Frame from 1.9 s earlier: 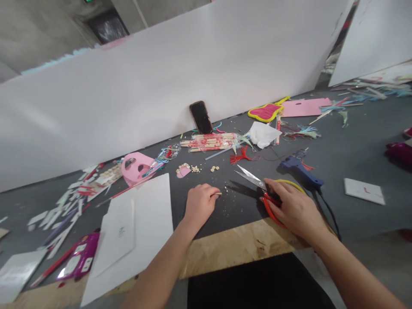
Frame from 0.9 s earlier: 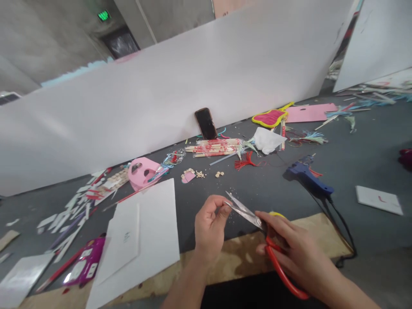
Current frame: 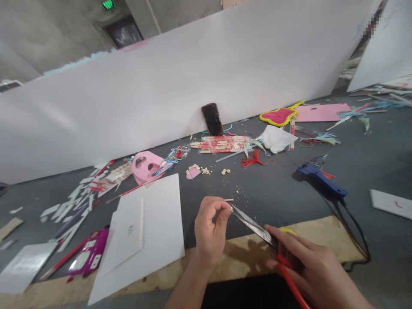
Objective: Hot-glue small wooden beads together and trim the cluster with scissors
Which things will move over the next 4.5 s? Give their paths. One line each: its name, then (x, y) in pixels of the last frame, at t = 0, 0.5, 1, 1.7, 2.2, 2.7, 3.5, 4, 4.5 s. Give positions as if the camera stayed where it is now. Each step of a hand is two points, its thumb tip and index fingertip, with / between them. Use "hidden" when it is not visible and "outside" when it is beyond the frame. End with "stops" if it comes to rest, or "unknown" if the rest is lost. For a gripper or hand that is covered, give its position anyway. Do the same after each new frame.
scissors with red and yellow handles: (270, 239) (269, 240) (269, 241) (289, 230) (290, 233) (298, 229) (309, 228) (279, 225) (259, 231)
short wooden stick: (229, 200) (229, 200) (229, 200) (229, 200) (229, 200) (229, 200) (229, 200) (233, 207) (233, 220)
left hand: (226, 205)/(228, 211) (228, 209)/(229, 214) (228, 211)/(229, 217) (227, 208)/(227, 209) (235, 209)/(234, 205) (232, 202)/(232, 193) (225, 200)/(226, 198) (230, 208)/(233, 207) (235, 217)/(237, 221)
right hand: (272, 256)/(264, 229) (271, 256)/(263, 228) (274, 254)/(263, 231) (286, 238)/(280, 218) (287, 244)/(281, 223) (297, 243)/(289, 219) (302, 238)/(298, 218) (276, 253)/(276, 221) (259, 257)/(256, 225)

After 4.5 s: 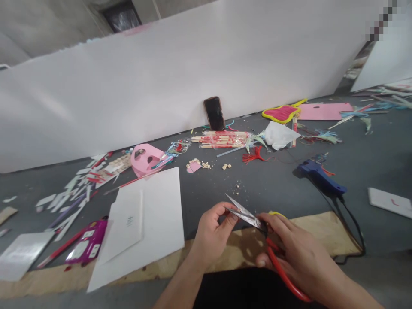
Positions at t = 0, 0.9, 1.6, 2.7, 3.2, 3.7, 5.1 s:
left hand: (237, 210)/(239, 214) (236, 212)/(239, 217) (235, 211)/(239, 217) (238, 219)/(243, 233) (234, 217)/(236, 221) (238, 220)/(242, 229) (239, 220)/(242, 225)
right hand: (259, 249)/(257, 219) (256, 261)/(251, 221) (259, 237)/(254, 219) (255, 250)/(250, 221) (253, 242)/(250, 222) (252, 250)/(250, 221) (254, 242)/(250, 223)

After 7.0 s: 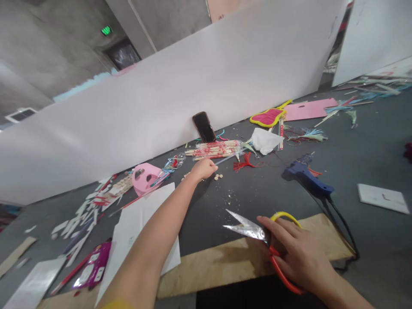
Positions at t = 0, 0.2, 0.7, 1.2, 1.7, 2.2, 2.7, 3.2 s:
scissors with red and yellow handles: (263, 233) (262, 233) (262, 234) (260, 232) (261, 233) (260, 233) (266, 211) (265, 188)
right hand: (275, 241)/(259, 219) (277, 242)/(258, 219) (276, 243)/(258, 220) (274, 241)/(257, 219) (276, 242)/(257, 219) (275, 241)/(256, 219) (266, 220)/(263, 203) (270, 197)/(268, 186)

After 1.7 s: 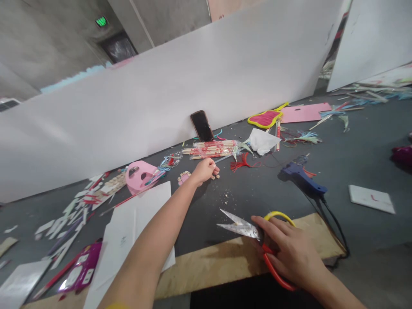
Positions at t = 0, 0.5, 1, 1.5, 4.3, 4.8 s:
scissors with red and yellow handles: (257, 233) (257, 232) (262, 211) (261, 188) (252, 196) (252, 196)
left hand: (215, 165)/(216, 168) (220, 162)/(219, 160) (213, 161)/(212, 165) (210, 161)/(208, 165) (306, 231)/(387, 264) (266, 223)/(311, 222)
right hand: (272, 241)/(254, 219) (271, 241)/(253, 218) (262, 220)/(259, 203) (267, 197)/(264, 186) (372, 263)/(352, 227) (296, 236)/(276, 213)

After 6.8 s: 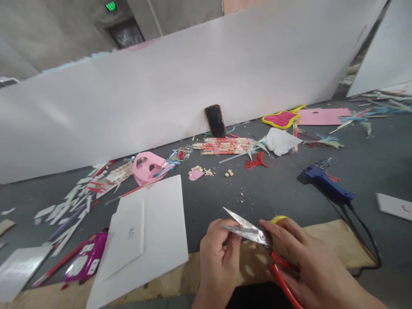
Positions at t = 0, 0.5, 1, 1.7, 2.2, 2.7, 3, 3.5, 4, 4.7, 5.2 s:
scissors with red and yellow handles: (264, 238) (266, 240) (264, 243) (264, 241) (268, 245) (269, 239) (268, 240) stops
left hand: (236, 228)/(242, 231) (237, 231)/(244, 239) (239, 231)/(244, 239) (235, 230)/(241, 235) (240, 233)/(247, 238) (243, 228)/(248, 234) (244, 230)/(252, 237) (244, 229)/(252, 240) (241, 230)/(251, 244) (241, 231)/(250, 245) (244, 232)/(255, 246)
right hand: (277, 256)/(260, 223) (276, 258)/(260, 223) (275, 258)/(258, 228) (272, 259)/(259, 228) (274, 259)/(260, 231) (273, 253)/(261, 227) (273, 261)/(261, 225) (268, 256)/(260, 232) (266, 266)/(259, 226) (264, 257)/(258, 233) (266, 267)/(258, 228)

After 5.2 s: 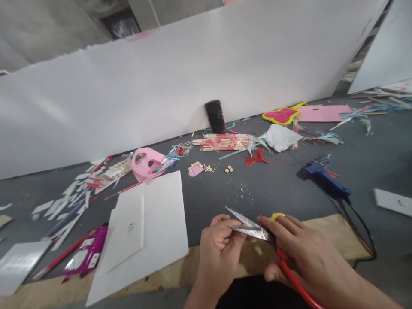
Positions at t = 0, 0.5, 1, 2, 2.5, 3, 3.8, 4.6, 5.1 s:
left hand: (245, 225)/(256, 239) (249, 227)/(258, 244) (240, 226)/(251, 242) (243, 225)/(251, 237) (249, 230)/(256, 249) (242, 223)/(253, 241) (246, 224)/(254, 238) (249, 225)/(257, 252) (242, 221)/(248, 231)
right hand: (266, 259)/(258, 222) (268, 251)/(256, 228) (263, 255)/(258, 221) (264, 252)/(257, 222) (266, 256)/(257, 226) (262, 255)/(257, 220) (262, 248)/(258, 231) (260, 262)/(257, 222) (262, 245)/(260, 226)

